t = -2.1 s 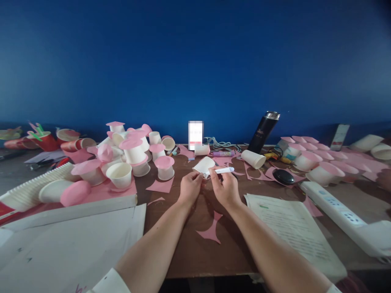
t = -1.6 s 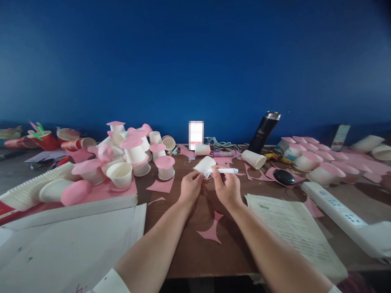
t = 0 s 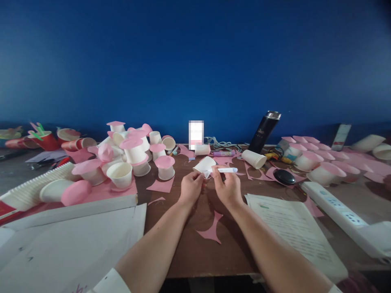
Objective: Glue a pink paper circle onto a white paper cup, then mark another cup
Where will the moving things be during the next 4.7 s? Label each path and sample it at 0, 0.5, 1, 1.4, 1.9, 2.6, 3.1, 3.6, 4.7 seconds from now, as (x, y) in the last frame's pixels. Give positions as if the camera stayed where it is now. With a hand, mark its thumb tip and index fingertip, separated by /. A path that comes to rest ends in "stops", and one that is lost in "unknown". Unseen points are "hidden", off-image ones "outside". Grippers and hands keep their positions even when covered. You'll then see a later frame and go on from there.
left hand: (205, 173)/(206, 179) (206, 176)/(207, 182) (203, 172)/(204, 177) (206, 175)/(206, 179) (207, 175)/(207, 179) (206, 174)/(205, 179) (202, 171)/(201, 174) stops

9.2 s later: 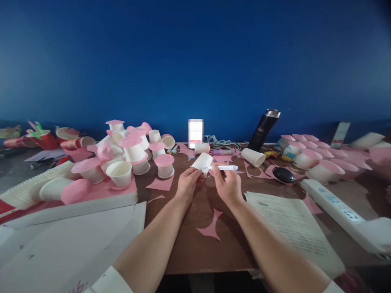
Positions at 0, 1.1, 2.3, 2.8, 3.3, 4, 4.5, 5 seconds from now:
white paper cup: (202, 163) (206, 167) (206, 168) (205, 167) (204, 166) (207, 172) stops

